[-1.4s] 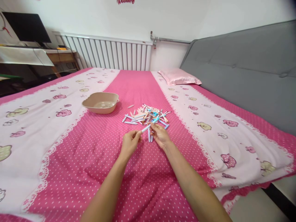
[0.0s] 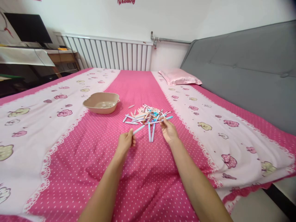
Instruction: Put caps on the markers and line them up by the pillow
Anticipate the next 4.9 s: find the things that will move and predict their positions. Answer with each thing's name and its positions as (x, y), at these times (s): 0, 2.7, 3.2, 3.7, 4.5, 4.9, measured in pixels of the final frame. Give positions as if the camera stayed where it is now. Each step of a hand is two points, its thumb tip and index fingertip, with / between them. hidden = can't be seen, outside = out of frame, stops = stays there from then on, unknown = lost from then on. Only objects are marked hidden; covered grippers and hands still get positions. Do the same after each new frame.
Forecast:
pale blue marker: (139, 129) (132, 123) stops
lavender marker: (153, 133) (155, 131) (145, 128) (145, 130) (145, 128) (145, 128)
right hand: (162, 117)/(162, 119) (156, 127)/(157, 129) (151, 125)/(152, 124) (150, 124)/(150, 127) (152, 122)/(151, 123) (153, 122)/(152, 123)

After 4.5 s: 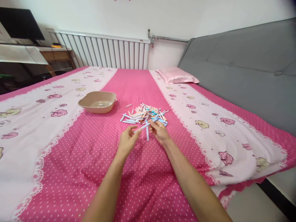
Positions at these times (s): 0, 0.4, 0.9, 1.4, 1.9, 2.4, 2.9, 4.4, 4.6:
lavender marker: (142, 128) (142, 127) (141, 127) (141, 127) (139, 125) (135, 129) (130, 128) stops
left hand: (141, 129)/(139, 129) (136, 128)/(137, 137) (138, 130)/(138, 132) (140, 131)/(136, 128) (133, 127)/(135, 134) (132, 130)/(132, 127) (141, 134)/(138, 130) (143, 135)/(143, 141) (142, 133)/(142, 139)
right hand: (150, 121)/(148, 123) (150, 121)/(149, 122) (150, 121)/(149, 122) (150, 121)/(149, 122) (154, 117)/(153, 121) (153, 125)/(154, 124) (144, 130)/(147, 129) (148, 123)/(149, 128) (148, 123)/(148, 128)

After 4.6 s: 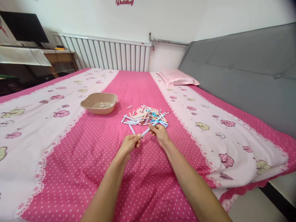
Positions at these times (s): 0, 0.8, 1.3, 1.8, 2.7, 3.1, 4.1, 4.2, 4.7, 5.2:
lavender marker: (145, 133) (134, 132) (133, 131) (136, 133) (141, 130) (137, 129) (139, 139) (138, 139) (132, 133) (135, 135)
left hand: (143, 134)/(143, 140) (132, 126)/(134, 122) (131, 125)/(131, 124) (132, 126)/(125, 133) (137, 131)/(134, 131) (134, 128)/(133, 132) (139, 132)/(139, 133) (138, 131)/(137, 135) (129, 129)/(129, 131) (133, 130)/(131, 131)
right hand: (149, 124)/(149, 129) (138, 136)/(137, 144) (137, 135)/(139, 142) (138, 135)/(136, 135) (145, 130)/(141, 128) (149, 128)/(145, 126) (139, 137)/(135, 135) (139, 139)/(135, 137) (148, 128)/(146, 131) (152, 123)/(152, 120)

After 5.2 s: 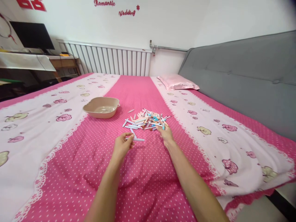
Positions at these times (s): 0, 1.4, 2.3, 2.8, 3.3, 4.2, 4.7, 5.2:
left hand: (136, 135)/(134, 135) (120, 134)/(118, 133) (114, 135)/(113, 133) (118, 142)/(110, 138) (119, 160)/(111, 149) (114, 211)/(108, 189) (95, 160)/(88, 149) (97, 159)/(89, 148)
right hand: (154, 127)/(154, 124) (125, 134)/(121, 128) (142, 116)/(142, 116) (164, 121)/(165, 124) unknown

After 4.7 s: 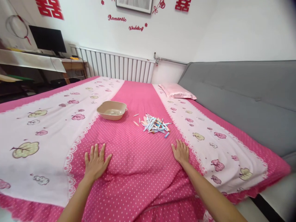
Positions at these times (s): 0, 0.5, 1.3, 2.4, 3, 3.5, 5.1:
right hand: (173, 145)/(178, 140) (173, 144)/(178, 140) (175, 144)/(179, 139) (174, 145)/(178, 140) (174, 145)/(178, 140) (174, 145)/(179, 140) (158, 122)/(159, 122)

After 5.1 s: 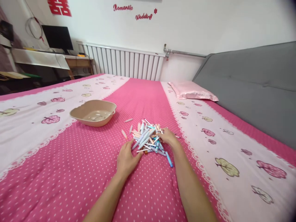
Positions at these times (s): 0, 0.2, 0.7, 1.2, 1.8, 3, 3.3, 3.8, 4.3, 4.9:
pile of markers and caps: (148, 138) (148, 138) (148, 138) (148, 138) (148, 138) (148, 138) (148, 138) (148, 138) (150, 138) (154, 136)
left hand: (141, 151)/(135, 140) (140, 152)/(137, 143) (139, 151)/(137, 144) (139, 151)/(137, 144) (138, 151)/(135, 143) (135, 151)/(136, 150) (136, 150)/(137, 149) (140, 150)/(135, 142) (139, 149)/(140, 145) (147, 133)/(145, 126)
right hand: (157, 134)/(158, 134) (160, 133)/(160, 131) (167, 134)/(164, 131) (162, 132)/(155, 127) (162, 131)/(155, 127) (162, 123)/(161, 120) (164, 119)/(162, 121) (157, 132)/(160, 123) (159, 153)/(157, 136) (161, 134)/(159, 125)

